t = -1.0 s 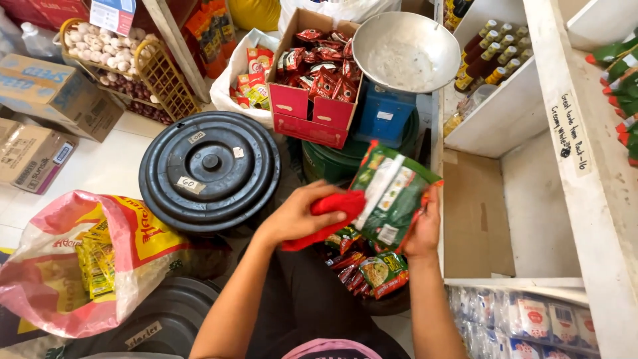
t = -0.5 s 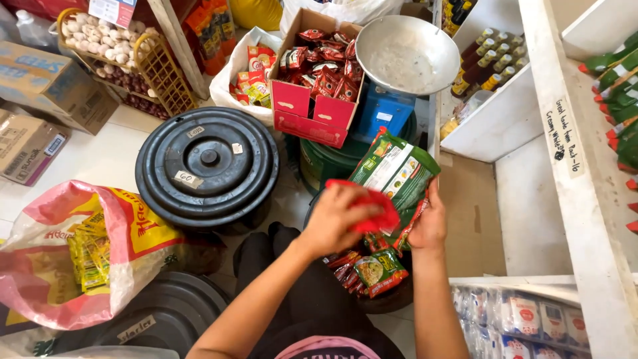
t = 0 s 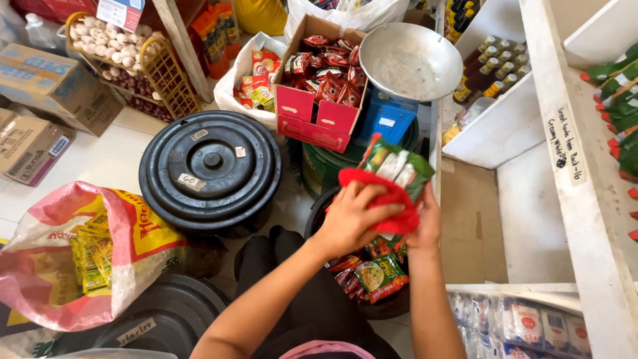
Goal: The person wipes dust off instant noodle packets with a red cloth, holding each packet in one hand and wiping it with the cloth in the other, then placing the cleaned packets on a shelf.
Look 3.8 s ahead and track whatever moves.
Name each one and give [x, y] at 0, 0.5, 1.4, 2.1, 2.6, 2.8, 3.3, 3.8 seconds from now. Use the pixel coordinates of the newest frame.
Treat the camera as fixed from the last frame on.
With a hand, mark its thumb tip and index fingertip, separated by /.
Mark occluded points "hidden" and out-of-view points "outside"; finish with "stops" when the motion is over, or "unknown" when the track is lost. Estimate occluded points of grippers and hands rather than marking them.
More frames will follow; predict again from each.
red cloth: [387, 201] [346, 226] [392, 203] [369, 166] [323, 196] [307, 194] [356, 173] [365, 173]
green and orange instant noodle packet: [395, 179] [380, 178] [398, 191] [374, 220] [382, 193] [365, 192] [359, 194] [358, 189]
left hand: [377, 226]/[397, 202] [348, 205]/[357, 190] [397, 243]/[408, 208] [382, 194]/[373, 169] [343, 199]/[331, 183] [328, 194]/[310, 179] [374, 203]/[372, 168] [381, 207]/[378, 172]
right hand: [430, 183]/[409, 170] [430, 185]/[408, 165] [421, 203]/[395, 183] [384, 221]/[373, 205] [403, 214]/[398, 192] [408, 199]/[393, 179] [392, 215]/[373, 194] [398, 211]/[380, 189]

